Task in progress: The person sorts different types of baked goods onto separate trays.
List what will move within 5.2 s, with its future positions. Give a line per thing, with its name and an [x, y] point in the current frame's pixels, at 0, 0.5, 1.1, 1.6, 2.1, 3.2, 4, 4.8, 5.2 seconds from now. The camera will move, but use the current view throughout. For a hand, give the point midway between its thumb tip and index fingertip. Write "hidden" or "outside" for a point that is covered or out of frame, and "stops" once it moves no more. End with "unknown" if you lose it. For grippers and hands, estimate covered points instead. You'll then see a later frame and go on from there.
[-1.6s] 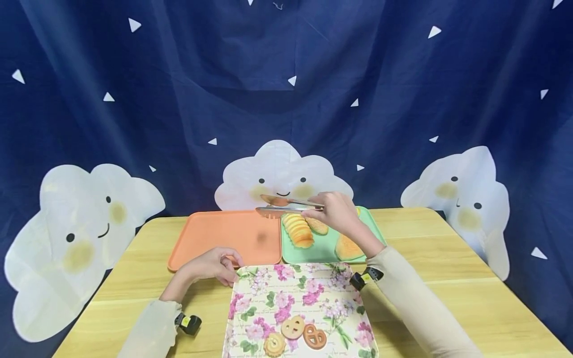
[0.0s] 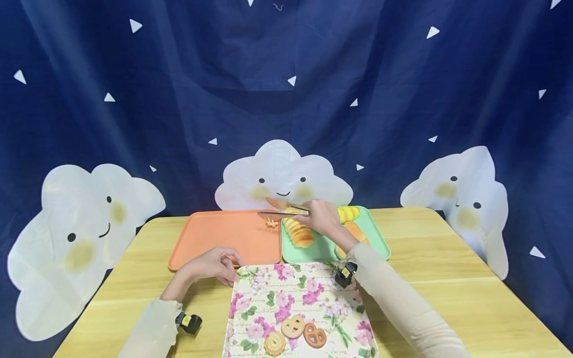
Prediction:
metal tongs: [291, 210] [298, 211] [311, 221] [309, 248] [295, 290] [286, 300] [276, 297] [278, 282] [285, 254]
round scalloped cookie: [275, 343] [275, 343] [275, 343] [275, 343] [275, 343] [263, 342] [251, 321] [251, 301] [256, 264]
right hand: [300, 219] [306, 220] [321, 224] [321, 249] [309, 284] [299, 294] [291, 293] [292, 279] [299, 255]

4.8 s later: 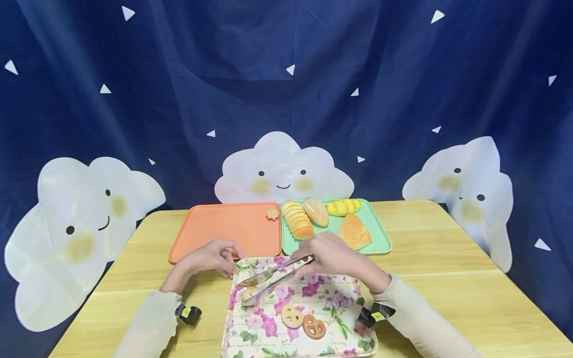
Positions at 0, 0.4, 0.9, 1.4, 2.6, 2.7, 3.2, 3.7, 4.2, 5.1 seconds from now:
metal tongs: [277, 275] [284, 247] [285, 215] [277, 219] [292, 221] [297, 230] [309, 285] [305, 282] [302, 279] [296, 262]
round scalloped cookie: [250, 294] [255, 257] [261, 215] [257, 221] stops
round smiley-face cookie: [292, 316] [292, 316] [292, 316] [292, 316] [292, 316] [292, 316] [292, 316] [282, 305] [278, 301] [268, 279]
right hand: [290, 272] [297, 249] [298, 224] [290, 227] [302, 224] [307, 231] [322, 278] [318, 278] [314, 277] [309, 260]

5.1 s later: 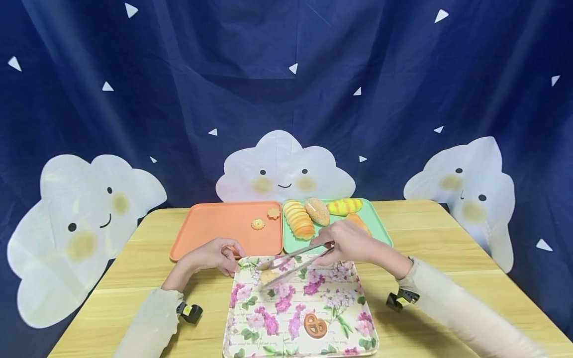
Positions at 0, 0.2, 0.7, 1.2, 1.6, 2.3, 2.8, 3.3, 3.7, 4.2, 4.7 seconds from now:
metal tongs: [297, 261] [291, 245] [281, 207] [264, 209] [259, 212] [255, 215] [264, 212] [292, 216] [314, 255] [329, 293] [319, 287]
round smiley-face cookie: [269, 277] [264, 256] [257, 208] [243, 210] [239, 215] [238, 222] stops
brown pretzel-shaped cookie: [315, 325] [315, 325] [315, 325] [315, 325] [315, 325] [315, 325] [315, 325] [315, 325] [315, 325] [315, 325] [301, 309]
right hand: [311, 259] [307, 245] [297, 216] [275, 218] [270, 222] [268, 222] [274, 218] [304, 222] [325, 255] [341, 288] [333, 280]

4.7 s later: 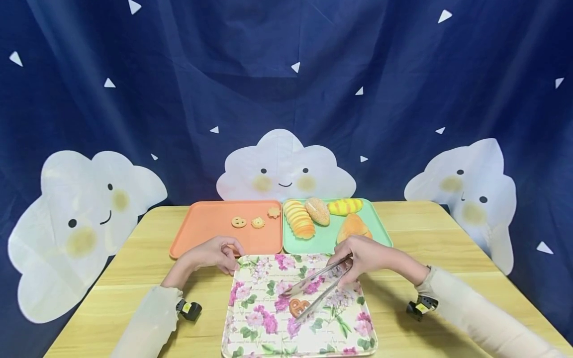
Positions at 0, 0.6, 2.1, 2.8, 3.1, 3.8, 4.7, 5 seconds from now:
metal tongs: [319, 286] [316, 281] [304, 259] [290, 219] [283, 204] [269, 204] stops
brown pretzel-shaped cookie: [300, 308] [294, 303] [276, 273] [265, 219] [260, 203] [253, 204] [254, 211] [255, 212]
right hand: [332, 280] [329, 279] [317, 260] [303, 226] [293, 214] [278, 213] [278, 216] [281, 216]

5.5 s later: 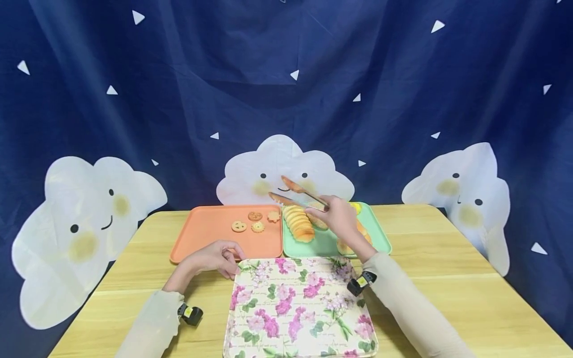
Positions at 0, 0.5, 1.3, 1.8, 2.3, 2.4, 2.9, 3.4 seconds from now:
metal tongs: [302, 197] [360, 187] [393, 209] [392, 215] stops
right hand: [310, 209] [369, 198] [403, 223] stops

